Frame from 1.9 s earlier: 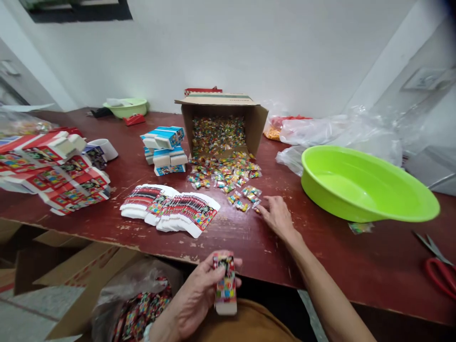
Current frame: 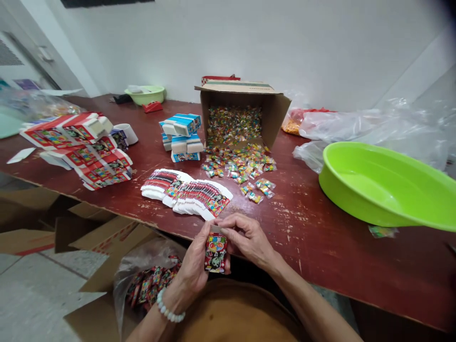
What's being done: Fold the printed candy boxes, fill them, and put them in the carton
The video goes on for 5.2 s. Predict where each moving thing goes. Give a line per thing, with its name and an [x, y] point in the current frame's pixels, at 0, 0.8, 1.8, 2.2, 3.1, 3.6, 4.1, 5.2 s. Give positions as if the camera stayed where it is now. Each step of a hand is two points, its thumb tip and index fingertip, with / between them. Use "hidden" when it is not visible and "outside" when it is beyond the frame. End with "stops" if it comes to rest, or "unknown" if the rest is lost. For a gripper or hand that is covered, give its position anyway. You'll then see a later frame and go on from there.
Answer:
red printed candy box: [216, 253] [215, 250] [181, 258] hidden hidden hidden hidden hidden
red printed candy box: [218, 203] [218, 203] [218, 203] [216, 205] [211, 251] [214, 257] [216, 247] [222, 249]
left hand: [214, 222]/[226, 222] [213, 216]/[228, 214] [181, 236]/[188, 231] [148, 256]/[148, 251] [219, 257]/[231, 253] [224, 272]/[229, 268] [232, 250]/[232, 248] [220, 233]/[218, 228]
right hand: [222, 230]/[217, 229] [219, 233]/[217, 233] [218, 218]/[218, 206] [217, 206]/[229, 197] [221, 232]/[218, 216] [231, 253]/[225, 249] [220, 230]/[220, 227] [225, 221]/[226, 220]

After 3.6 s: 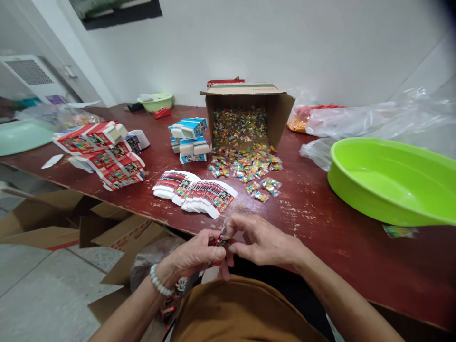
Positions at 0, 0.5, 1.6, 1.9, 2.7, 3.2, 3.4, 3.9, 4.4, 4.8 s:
red printed candy box: [219, 249] [221, 240] [227, 243] [225, 244] [222, 243] [224, 244] stops
left hand: [229, 263]/[234, 261] [236, 244]/[237, 243] [225, 228]/[224, 223] [221, 223]/[226, 225] [222, 221]/[227, 213] [225, 221]/[231, 213] stops
right hand: [236, 246]/[229, 242] [225, 225]/[225, 222] [229, 217]/[231, 217] [229, 220]/[227, 223] [228, 223]/[230, 228] [232, 226]/[232, 232] [236, 223]/[237, 230] [234, 224]/[236, 228] [235, 225]/[236, 232] [233, 231]/[228, 232]

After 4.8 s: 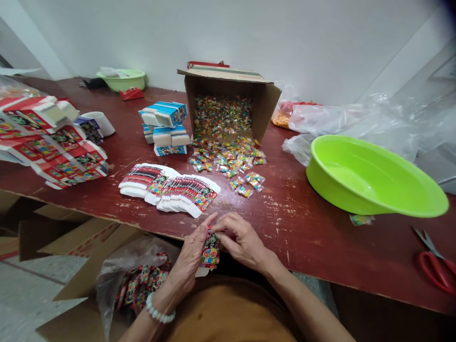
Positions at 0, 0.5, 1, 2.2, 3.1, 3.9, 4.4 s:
red printed candy box: [210, 251] [203, 280] [195, 259] [193, 259] hidden hidden hidden
red printed candy box: [205, 198] [205, 198] [205, 198] [205, 198] [208, 198] [204, 214] [199, 243]
small clear candy packet: [244, 191] [244, 194] [203, 240] hidden hidden hidden hidden
left hand: [209, 222]/[217, 215] [203, 283]/[198, 271] [205, 262]/[206, 245] [193, 225]/[209, 218] [128, 276]/[131, 270] [186, 215]/[192, 205] [216, 248]/[217, 244]
right hand: [217, 234]/[211, 236] [240, 197]/[244, 197] [208, 233]/[204, 222] [198, 237]/[198, 243] [207, 204]/[217, 191] [220, 198]/[223, 198] [210, 214]/[206, 202]

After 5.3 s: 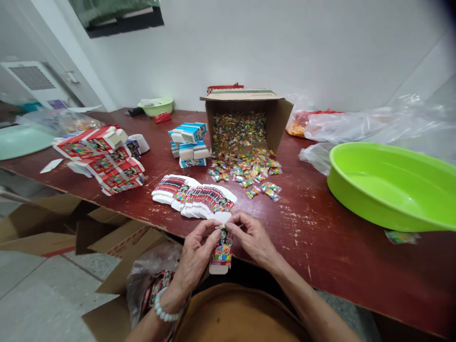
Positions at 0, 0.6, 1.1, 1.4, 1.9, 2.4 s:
left hand: [224, 233]/[222, 226] [215, 223]/[228, 227] [213, 221]/[229, 240] [218, 223]/[234, 232] [220, 223]/[234, 236] [219, 225]/[233, 240]
right hand: [226, 225]/[227, 228] [221, 232]/[220, 233] [221, 226]/[220, 229] [223, 229]/[224, 232] [225, 231]/[225, 236] [231, 239]/[224, 242]

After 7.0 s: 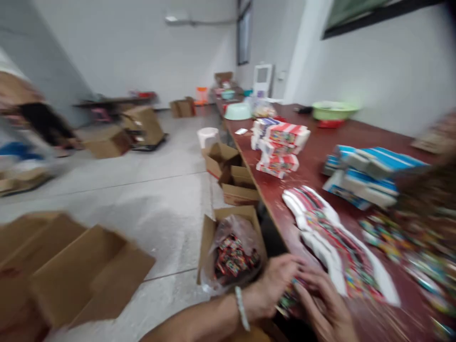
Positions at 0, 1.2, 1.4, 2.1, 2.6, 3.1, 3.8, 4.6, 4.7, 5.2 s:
red printed candy box: [363, 285] [398, 285] [410, 304] [433, 336] [416, 317] [408, 323] [394, 312] outside outside [387, 333]
left hand: [300, 268]/[308, 267] [344, 254]/[351, 239] [389, 289]/[393, 280] outside outside/[408, 325] [418, 339]/[397, 292] [399, 336]/[383, 288] [401, 317]/[398, 305] [397, 312]/[392, 305] [375, 285]/[388, 307]
right hand: [302, 291]/[298, 280] [453, 313]/[441, 314] [453, 313]/[440, 314] [449, 311]/[429, 288] [423, 311]/[413, 294] [408, 310]/[388, 298] [396, 306]/[378, 299] [424, 319]/[414, 324] [427, 321]/[418, 315] [406, 320]/[389, 316]

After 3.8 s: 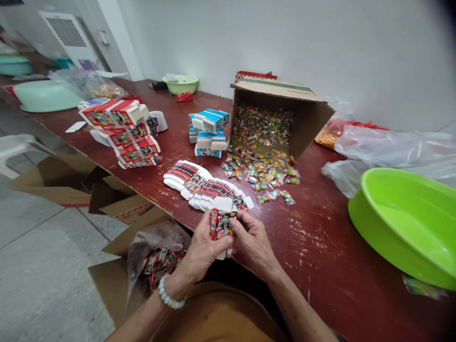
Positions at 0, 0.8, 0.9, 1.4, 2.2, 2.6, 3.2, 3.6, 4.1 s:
red printed candy box: [223, 228] [230, 243] [229, 242] [221, 246] [224, 247] [221, 277] [195, 253] [211, 266] [209, 263]
small clear candy packet: [287, 198] [287, 198] [287, 198] [287, 198] [287, 198] [288, 197] [217, 246] [218, 244] hidden
left hand: [235, 235]/[226, 212] [229, 226]/[231, 217] [228, 224]/[230, 219] [220, 215]/[235, 219] [227, 216]/[235, 214] [231, 260]/[231, 252] [193, 262]/[187, 253] [221, 275]/[225, 250] [218, 247]/[224, 238]
right hand: [230, 219]/[225, 221] [237, 216]/[238, 220] [237, 216]/[238, 214] [232, 224]/[226, 230] [232, 229]/[227, 230] [289, 200]/[293, 200] [227, 237]/[221, 232] [220, 234]/[217, 236] [224, 233]/[224, 227]

